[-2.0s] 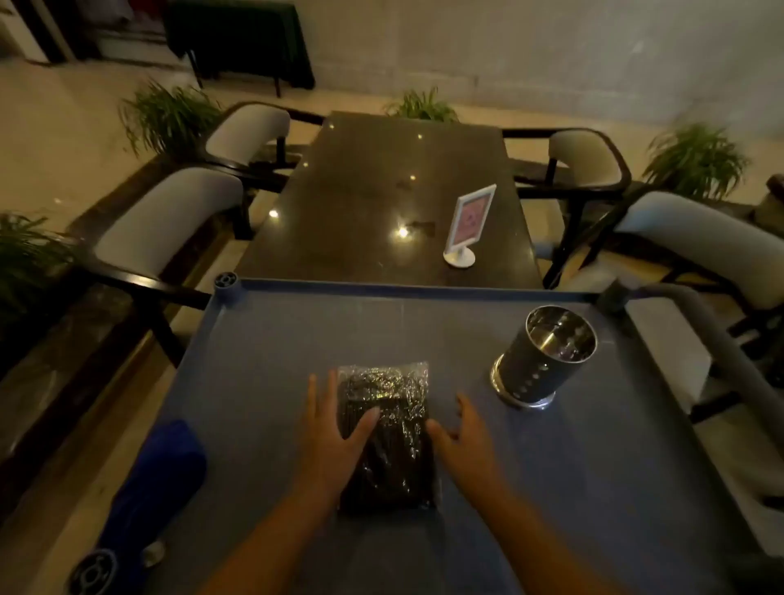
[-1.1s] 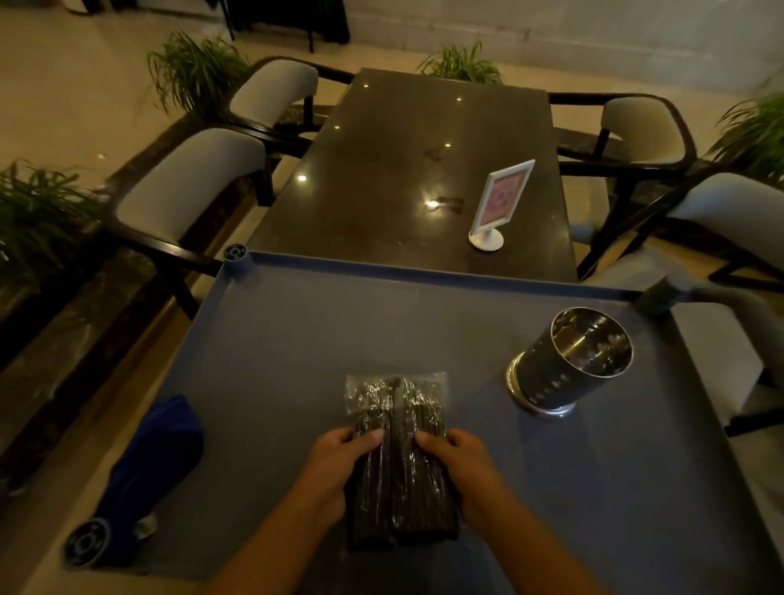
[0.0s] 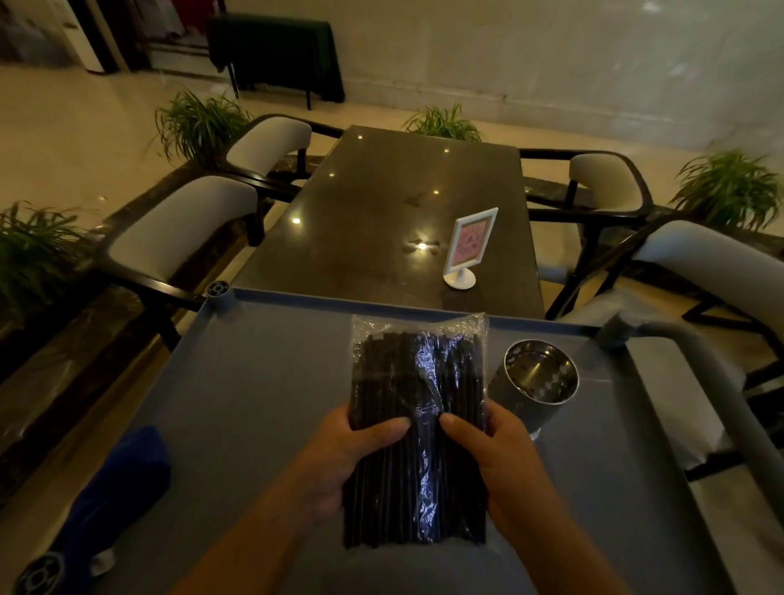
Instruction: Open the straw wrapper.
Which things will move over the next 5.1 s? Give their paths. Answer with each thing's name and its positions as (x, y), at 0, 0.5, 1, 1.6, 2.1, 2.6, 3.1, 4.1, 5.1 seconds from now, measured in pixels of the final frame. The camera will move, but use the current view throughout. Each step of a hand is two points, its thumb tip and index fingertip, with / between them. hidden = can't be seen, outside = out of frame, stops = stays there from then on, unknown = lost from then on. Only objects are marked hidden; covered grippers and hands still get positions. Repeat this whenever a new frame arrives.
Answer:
clear plastic straw wrapper: (416, 432) (396, 421) (386, 429) (382, 442) (382, 450) (381, 452) (382, 455) (407, 464) (412, 454)
large bundle of black straws: (415, 439) (392, 432) (377, 456) (366, 475) (371, 481) (375, 485) (373, 485) (402, 478) (409, 470)
left hand: (413, 435)/(405, 405) (396, 420)/(392, 398) (401, 410)/(406, 393) (396, 410)/(399, 391) (403, 425)/(406, 411) (400, 439)/(402, 405) (410, 432)/(410, 410) (419, 443)/(419, 419) (429, 435)/(426, 412)
right hand: (441, 419)/(440, 403) (432, 388)/(466, 324) (340, 391)/(368, 351) (355, 376)/(369, 365) (358, 377)/(369, 373) (346, 385)/(373, 377) (370, 370)/(377, 378) (404, 367)/(405, 366) (393, 376)/(400, 369)

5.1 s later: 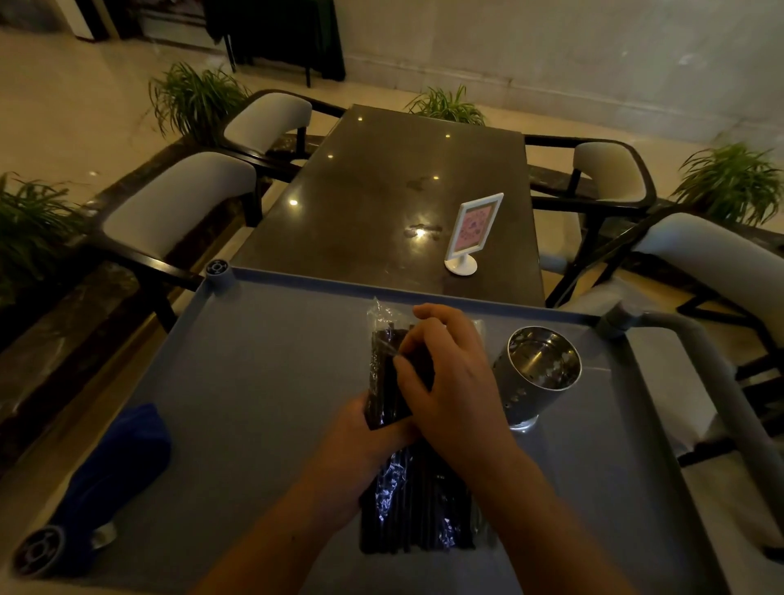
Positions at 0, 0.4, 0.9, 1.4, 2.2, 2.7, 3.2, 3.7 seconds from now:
clear plastic straw wrapper: (419, 436) (424, 439) (422, 436) (419, 436) (427, 449) (442, 459) (439, 461) (429, 445)
large bundle of black straws: (416, 451) (420, 451) (421, 449) (416, 453) (426, 467) (439, 483) (436, 488) (427, 475)
left hand: (434, 417)/(431, 395) (434, 423)/(431, 398) (425, 426)/(421, 402) (421, 431)/(422, 408) (425, 451)/(426, 421) (432, 473)/(432, 445) (431, 488)/(429, 455) (427, 476)/(426, 434)
right hand: (400, 358)/(407, 352) (415, 348)/(420, 347) (437, 315)/(431, 317) (442, 300)/(442, 308) (447, 287)/(448, 300) (448, 278)/(454, 284) (430, 272)/(450, 282) (404, 254)/(424, 261)

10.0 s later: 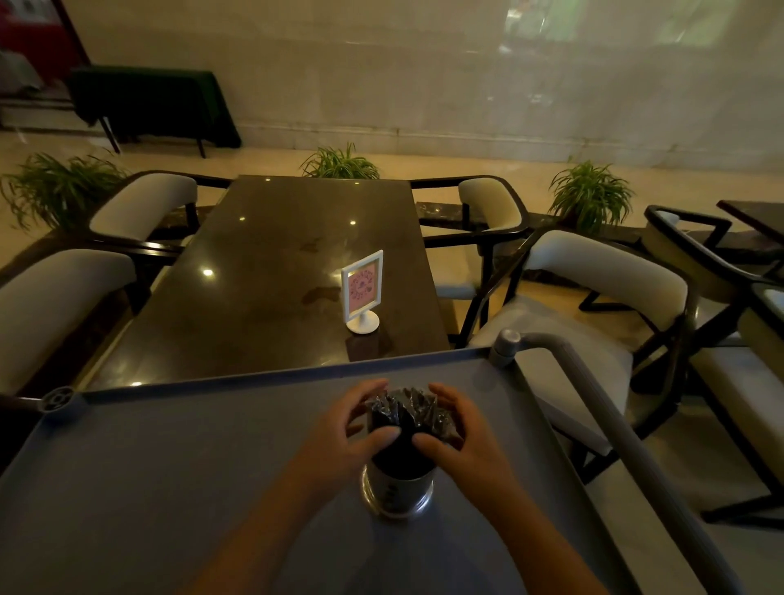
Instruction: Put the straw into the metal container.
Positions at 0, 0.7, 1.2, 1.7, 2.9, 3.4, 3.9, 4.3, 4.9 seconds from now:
clear plastic straw wrapper: (407, 423) (404, 437) (401, 427) (405, 409) (379, 337) (204, 376) (164, 468) (225, 552) (224, 561)
left hand: (400, 432)/(393, 382) (363, 403)/(371, 401) (354, 376)/(362, 377) (358, 352)/(359, 348) (304, 174)/(310, 161) (128, 308)/(145, 299) (96, 504)/(117, 496) outside outside/(196, 577)
right hand: (415, 440)/(427, 389) (453, 419)/(453, 429) (466, 384)/(465, 385) (484, 352)/(482, 349) (519, 172)/(512, 196) (306, 290)/(307, 297) (268, 471)/(254, 475) outside (288, 571)/(282, 569)

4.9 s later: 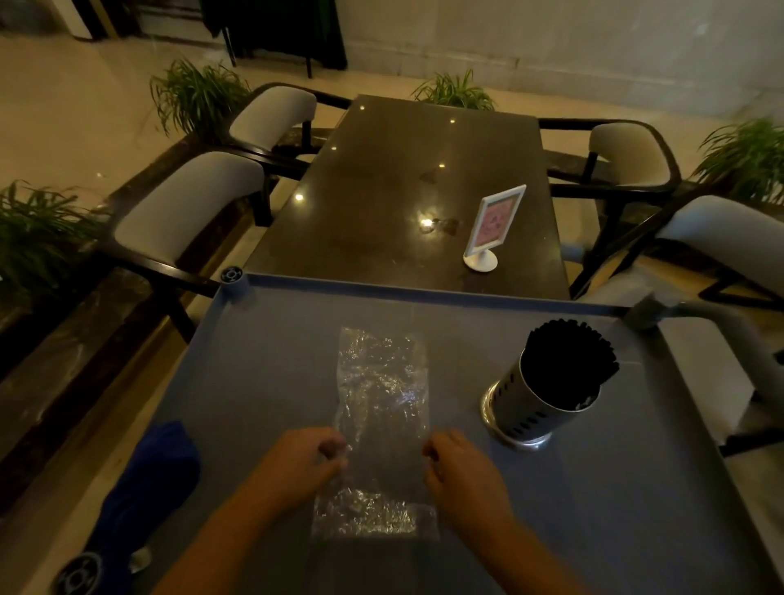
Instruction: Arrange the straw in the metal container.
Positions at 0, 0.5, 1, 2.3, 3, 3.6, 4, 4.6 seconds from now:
clear plastic straw wrapper: (381, 432) (382, 417) (434, 419) stops
small bunch of black straws: hidden hidden hidden hidden hidden hidden (533, 338) (555, 308)
left hand: (343, 454)/(351, 439) (381, 492)/(392, 415) (431, 398)/(434, 382) (558, 379)/(559, 343) (551, 377)/(562, 354) (561, 359)/(554, 339) (564, 347)/(557, 334) (585, 277)/(601, 263)
right hand: (428, 456)/(421, 453) (401, 469)/(395, 413) (464, 435)/(460, 415) (557, 402)/(571, 351) (555, 386)/(566, 351) (560, 365)/(568, 339) (553, 366)/(562, 338) (548, 358)/(553, 336)

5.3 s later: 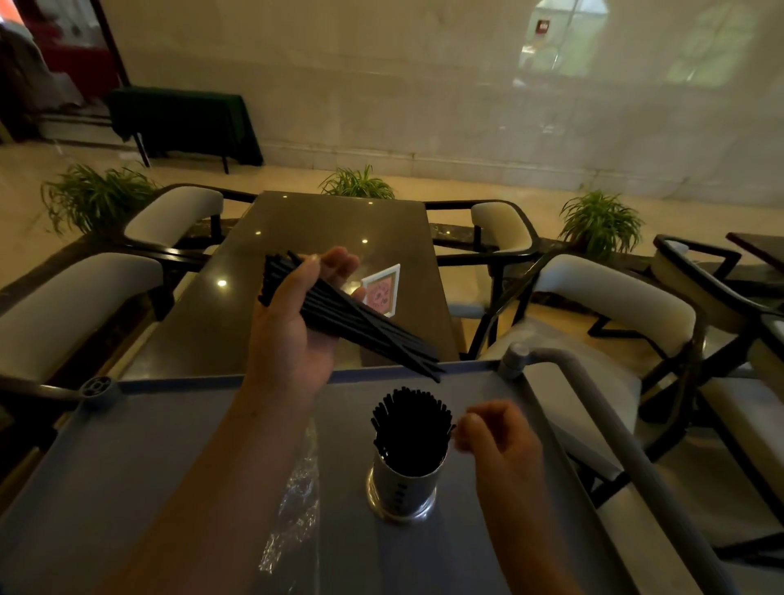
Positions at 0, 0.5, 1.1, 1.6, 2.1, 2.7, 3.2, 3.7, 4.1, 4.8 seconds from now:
small bunch of black straws: (347, 317) (406, 369) (405, 401) (458, 408) (480, 427) (468, 426) (482, 419) (484, 413) (471, 404) hidden
left hand: (324, 263)/(325, 260) (358, 338)/(368, 332) (336, 354)/(346, 364) (328, 356)/(345, 373) (373, 412)/(365, 388) (423, 502)/(400, 416) (427, 493)/(404, 420) (424, 494)/(403, 423) (423, 491)/(402, 418) (423, 489)/(404, 415)
right hand: (466, 420)/(461, 415) (469, 336)/(436, 330) (474, 360)/(473, 371) (525, 364)/(515, 363) (522, 378)/(519, 382) (494, 374)/(494, 370) (501, 375)/(502, 376) (512, 366)/(513, 370) (460, 379)/(464, 379) (416, 417)/(431, 392)

